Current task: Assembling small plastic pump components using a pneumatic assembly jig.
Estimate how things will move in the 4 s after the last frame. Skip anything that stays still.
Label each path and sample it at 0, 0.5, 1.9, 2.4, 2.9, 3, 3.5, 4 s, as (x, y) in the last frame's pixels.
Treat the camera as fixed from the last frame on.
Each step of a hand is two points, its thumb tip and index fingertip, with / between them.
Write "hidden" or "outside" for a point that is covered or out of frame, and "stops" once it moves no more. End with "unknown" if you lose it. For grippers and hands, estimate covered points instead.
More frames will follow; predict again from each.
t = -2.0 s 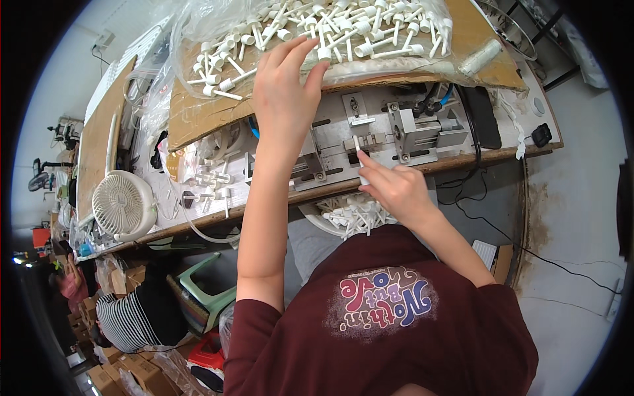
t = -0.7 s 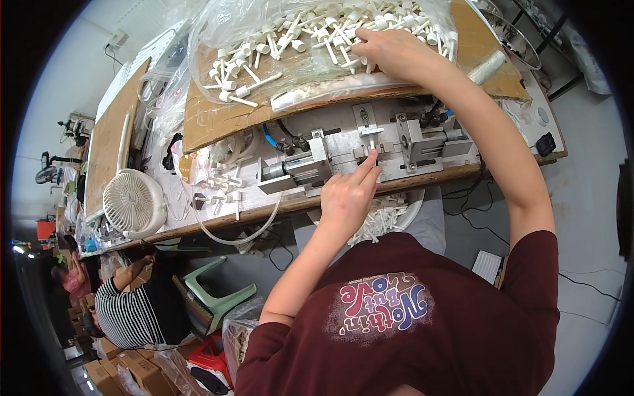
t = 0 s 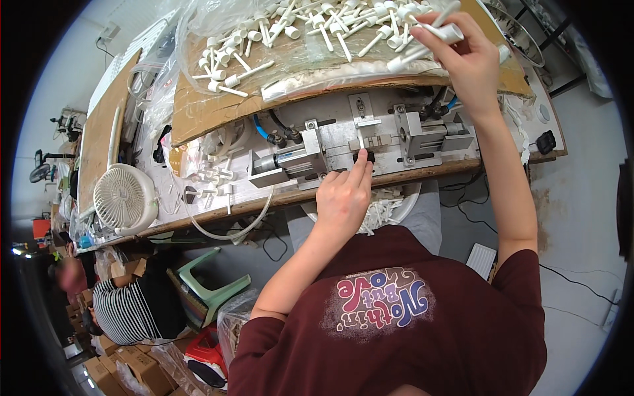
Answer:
bunch of white plastic pump stems: (432, 38) (420, 138) (419, 172) (432, 154) (417, 175) (417, 179) (411, 184) (421, 158)
white plastic pump stem: hidden hidden hidden (368, 174) (362, 142) (361, 141) (366, 161) hidden
white plastic pump stem: hidden hidden hidden hidden hidden hidden (389, 175) (362, 141)
left hand: (365, 181)/(367, 167) (367, 178)/(367, 165) (375, 194)/(374, 166) (375, 208)/(374, 185) (369, 179)/(369, 164) (368, 179)/(369, 163) (385, 205)/(389, 185) (368, 178)/(369, 162)
right hand: (418, 30)/(420, 20) (422, 124)/(413, 120) (414, 163)/(411, 158) (424, 147)/(421, 141) (415, 162)/(412, 171) (412, 164)/(411, 174) (402, 167)/(398, 174) (455, 154)/(417, 138)

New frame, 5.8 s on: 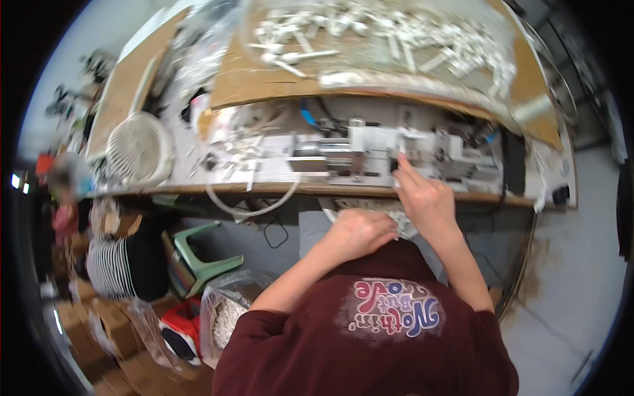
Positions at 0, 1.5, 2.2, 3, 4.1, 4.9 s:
bunch of white plastic pump stems: hidden hidden (431, 49) (429, 164) (360, 200) (350, 195)
white plastic pump stem: hidden hidden hidden hidden (437, 171) (402, 162)
left hand: (394, 238)/(391, 228) (392, 236)/(390, 232) (381, 225)/(399, 212) (425, 176)/(435, 173) (357, 178)/(370, 199) (348, 177)/(363, 175)
right hand: (405, 191)/(407, 184) (504, 91)/(502, 74) (442, 66)/(434, 57) (424, 152)/(425, 148) (429, 186)/(433, 160) (396, 196)/(400, 179)

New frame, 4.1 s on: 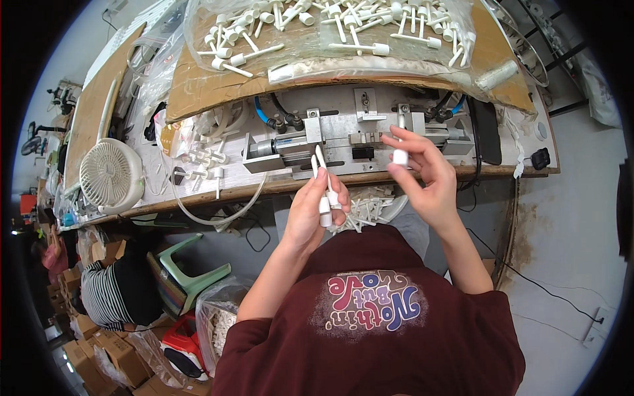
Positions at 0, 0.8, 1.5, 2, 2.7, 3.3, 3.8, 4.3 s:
bunch of white plastic pump stems: (325, 190) (314, 187) (317, 186) (332, 194) (310, 189) (310, 184) (315, 175) (336, 163)
white plastic pump stem: (400, 148) (364, 145) (362, 131) (363, 153) hidden hidden hidden hidden
white plastic pump stem: hidden hidden hidden (342, 179) (363, 135) (363, 133) hidden hidden
white plastic pump stem: hidden hidden hidden hidden hidden hidden (366, 163) (362, 131)
left hand: (318, 168)/(335, 188) (308, 169)/(325, 164) (307, 165)/(325, 160) (335, 172)/(356, 173) (304, 163)/(322, 159) (302, 157)/(321, 152) (320, 156)/(336, 139) (340, 191)/(333, 146)
right hand: (394, 165)/(395, 137) (364, 180)/(364, 162) (372, 176)/(364, 158) (356, 208)/(351, 190) (372, 177)/(365, 161) (370, 177)/(363, 162) (371, 192)/(371, 176) (373, 175)/(371, 165)

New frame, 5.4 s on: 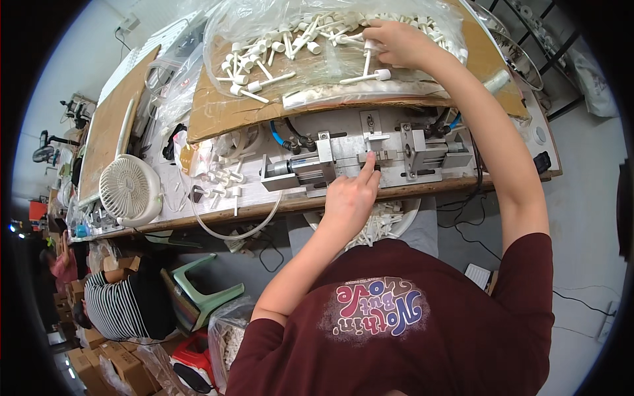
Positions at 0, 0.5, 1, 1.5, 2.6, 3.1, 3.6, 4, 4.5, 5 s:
bunch of white plastic pump stems: (369, 147) (369, 146) (378, 177) hidden hidden hidden hidden hidden hidden hidden
bunch of white plastic pump stems: (369, 51) (391, 39) (401, 49) (422, 33) (417, 166) (424, 176) (427, 177) (432, 174) (436, 179) (420, 189)
white plastic pump stem: hidden hidden hidden hidden (384, 180) (369, 152) (369, 151) hidden hidden hidden
white plastic pump stem: hidden hidden hidden hidden hidden hidden hidden (398, 188) (369, 151) (368, 149)
left hand: (372, 190)/(374, 175) (372, 191)/(374, 177) (381, 215)/(383, 201) (385, 225)/(385, 197) (380, 208)/(382, 190) (373, 190)/(375, 177) (375, 193)/(375, 176) (394, 219)/(394, 192) (375, 192)/(376, 176) (376, 193)/(376, 176)
right hand: (383, 52)/(366, 37) (378, 27)/(388, 29) (393, 38)/(400, 40) (432, 15)/(429, 17) (411, 148)/(405, 157) (420, 158)/(413, 167) (424, 158)/(416, 169) (414, 158)/(401, 169) (406, 184)/(405, 206) (394, 208)/(408, 231)

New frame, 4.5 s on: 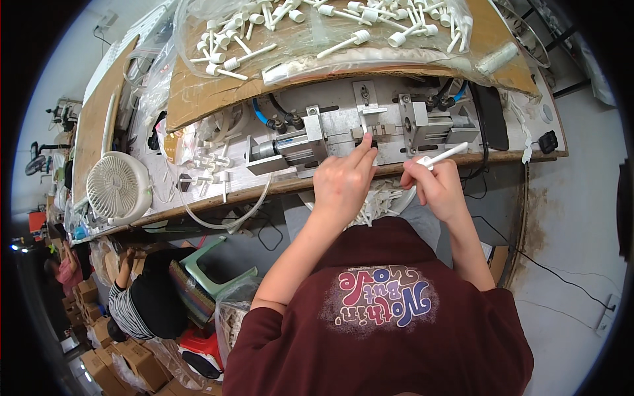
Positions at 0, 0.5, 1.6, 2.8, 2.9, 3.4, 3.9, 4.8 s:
bunch of white plastic pump stems: (440, 156) (423, 168) (381, 165) (378, 168) (379, 166) (379, 168) (364, 148) (363, 125)
left hand: (373, 170)/(373, 153) (374, 171)/(373, 153) (372, 193)/(382, 177) (371, 196)/(381, 181) (371, 194)/(380, 179) (371, 196)/(379, 182) (368, 176)/(367, 161) (368, 170)/(370, 155)
right hand: (407, 162)/(405, 186) (394, 189)/(409, 213) unknown

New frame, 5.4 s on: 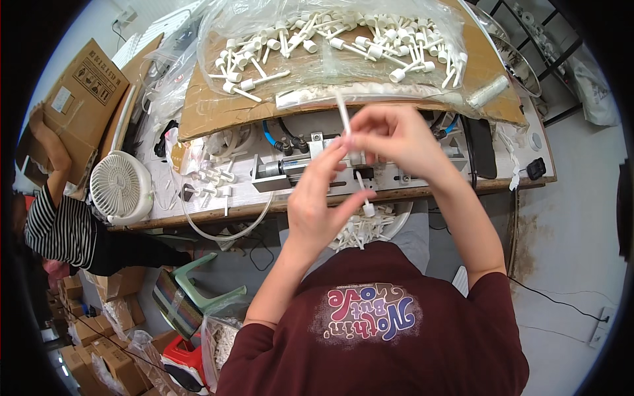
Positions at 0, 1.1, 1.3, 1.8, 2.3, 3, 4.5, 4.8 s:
white plastic pump stem: (345, 119) (364, 149) (362, 150) (364, 172) hidden hidden hidden hidden
bunch of white plastic pump stems: hidden (373, 45) (391, 26) (406, 118) (424, 152) (405, 184) (366, 159) (361, 153)
white plastic pump stem: hidden hidden hidden hidden (357, 175) (363, 156) hidden hidden
left hand: (365, 186)/(348, 152) (365, 193)/(367, 180) (364, 193)/(367, 180) (378, 189)/(365, 148) (361, 200)/(361, 181) (372, 198)/(372, 181) (336, 58)/(343, 44) (344, 64)/(343, 52)
right hand: (349, 140)/(347, 138) (384, 53)/(382, 45) (385, 38)/(389, 31) (400, 114)/(388, 114) (410, 151)/(405, 143) (403, 183)/(402, 162) (379, 198)/(376, 187) (374, 192)/(373, 186)

